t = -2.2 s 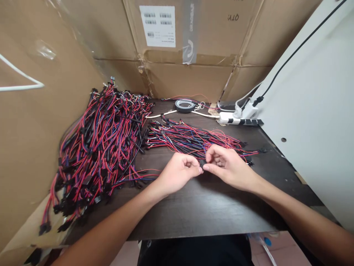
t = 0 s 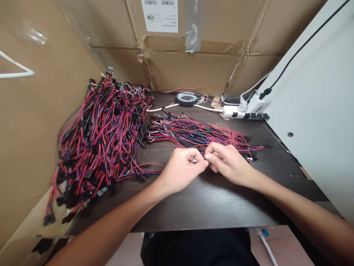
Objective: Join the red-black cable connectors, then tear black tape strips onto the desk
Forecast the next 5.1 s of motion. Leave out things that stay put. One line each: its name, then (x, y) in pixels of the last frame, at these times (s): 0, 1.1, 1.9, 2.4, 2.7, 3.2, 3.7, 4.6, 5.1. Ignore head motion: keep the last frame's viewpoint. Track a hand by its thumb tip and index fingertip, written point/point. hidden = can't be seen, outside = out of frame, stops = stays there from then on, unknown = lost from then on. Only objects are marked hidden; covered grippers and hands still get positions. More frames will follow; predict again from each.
red, blue and black cable harness: (191, 162) (190, 161) (190, 161) (191, 160) (192, 163) (190, 166) (197, 172) (215, 196) (196, 219)
short black tape strip: (206, 163) (199, 156) (204, 159) (204, 159) hidden hidden hidden hidden hidden
left hand: (209, 163)/(203, 168) (202, 160)/(202, 157) (207, 159)/(203, 167) (203, 160)/(204, 164) (201, 162)/(202, 171) (204, 165)/(200, 177) (191, 171)/(186, 183) (202, 205)/(203, 201) (184, 228)/(190, 222)
right hand: (204, 155)/(208, 162) (205, 159)/(205, 166) (209, 162)/(205, 165) (205, 159)/(207, 165) (207, 162)/(212, 173) (229, 165)/(223, 172) (261, 173)/(250, 175) (263, 185)/(255, 185) unknown

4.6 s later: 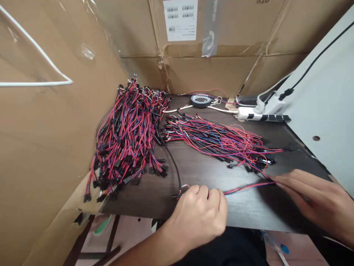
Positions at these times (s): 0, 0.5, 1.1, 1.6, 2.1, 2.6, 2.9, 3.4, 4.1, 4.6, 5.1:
red, blue and black cable harness: (228, 192) (210, 210) (206, 194) (229, 188) (228, 179) (225, 173) (224, 172) (224, 171) (221, 169) stops
short black tape strip: hidden hidden hidden hidden hidden hidden hidden (262, 111) (251, 113) (273, 101) (221, 165)
left hand: (215, 199)/(216, 196) (198, 216)/(204, 213) (198, 193)/(193, 207) (219, 187)/(217, 197) (222, 180)/(222, 188) (211, 174)/(214, 179) (210, 171)/(214, 177) (214, 169)/(214, 176) (213, 167)/(213, 174) stops

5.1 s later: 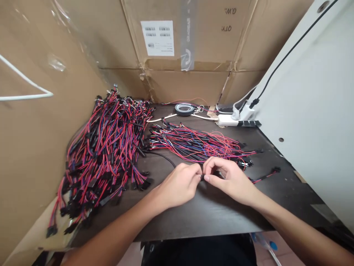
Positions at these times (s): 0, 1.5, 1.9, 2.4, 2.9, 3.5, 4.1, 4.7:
left hand: (197, 176)/(198, 182) (193, 182)/(197, 186) (194, 182)/(197, 186) (196, 177)/(197, 182) (197, 180)/(197, 182) (200, 177)/(197, 180) (196, 173)/(199, 175) (197, 176)/(199, 184)
right hand: (205, 176)/(208, 177) (203, 174)/(206, 178) (202, 174)/(205, 179) (205, 173)/(208, 177) (202, 174)/(206, 177) (203, 174)/(202, 177) (204, 171)/(200, 175) (204, 175)/(201, 180)

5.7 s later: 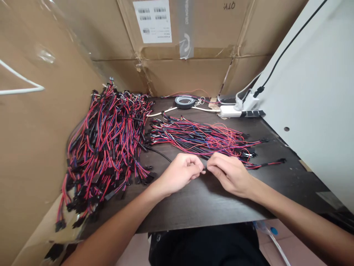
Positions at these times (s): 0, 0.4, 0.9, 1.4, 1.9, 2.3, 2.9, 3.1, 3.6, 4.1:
red, blue and black cable harness: (205, 170) (206, 169) (202, 168) (201, 166) (202, 165) (203, 168) (204, 164) (208, 173) (216, 176) (188, 182)
short black tape strip: (205, 169) (207, 166) (202, 165) (199, 162) (203, 164) hidden hidden hidden (206, 176) (186, 180)
left hand: (206, 170)/(204, 174) (205, 168)/(203, 173) (203, 165)/(201, 171) (200, 168)/(203, 163) (200, 165)/(202, 172) (201, 168)/(200, 177) (195, 161)/(196, 167) (197, 170)/(195, 177) (186, 176)/(195, 177) (144, 169)/(117, 150)
right hand: (211, 167)/(209, 173) (209, 161)/(209, 164) (208, 167)/(202, 169) (209, 165)/(203, 170) (208, 164)/(204, 169) (212, 166)/(210, 174) (254, 174)/(256, 184) (258, 180)/(264, 192) (266, 175)/(276, 188) (249, 198)/(254, 208)

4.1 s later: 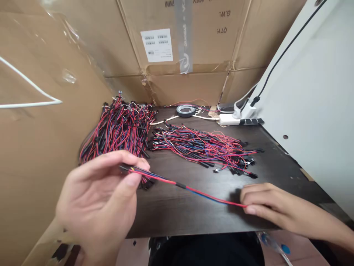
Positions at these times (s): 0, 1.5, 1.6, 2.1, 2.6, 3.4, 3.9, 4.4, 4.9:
red, blue and black cable harness: (185, 188) (94, 161) (87, 165) hidden hidden hidden hidden hidden hidden
red, blue and black cable harness: hidden hidden hidden (183, 145) (136, 126) (153, 151) (166, 164) (173, 181) (168, 180)
left hand: (142, 174)/(122, 158) (122, 125)/(118, 113) (141, 131)/(135, 114) (158, 129)/(159, 133) (66, 80)/(33, 68) (114, 118)/(115, 116) (146, 129)/(149, 126) (173, 146)/(172, 149) (162, 145)/(158, 146)
right hand: (244, 206)/(250, 217) (198, 159)/(197, 166) (205, 153)/(204, 161) (196, 154)/(195, 156) (201, 154)/(201, 145) (217, 147)/(214, 148) (213, 153)/(204, 155) (246, 118)/(248, 120) (223, 137)/(216, 131)

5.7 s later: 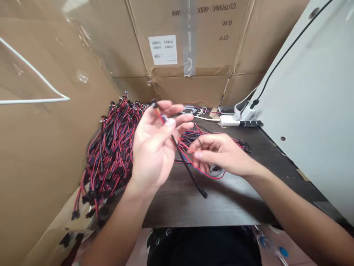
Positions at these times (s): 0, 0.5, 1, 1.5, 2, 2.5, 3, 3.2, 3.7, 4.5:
red, blue and black cable harness: (185, 155) (237, 109) (277, 114) (309, 128) (317, 123) (311, 124) (309, 127) (302, 127) (264, 130) (222, 157)
left hand: (177, 117)/(172, 107) (223, 149)/(226, 140) (207, 152)/(215, 160) (228, 151)/(231, 151) (217, 136)/(219, 140) (205, 149)/(205, 154) (193, 154)/(193, 159) (203, 155)/(201, 158) (231, 166)/(230, 150) (213, 152)/(211, 146)
right hand: (192, 156)/(189, 154) (247, 110)/(244, 108) (270, 109)/(287, 110) outside/(299, 117) outside/(321, 95) outside/(323, 90) (351, 89)/(316, 99) (337, 89)/(296, 102) (240, 127)/(239, 117) (231, 157)/(237, 158)

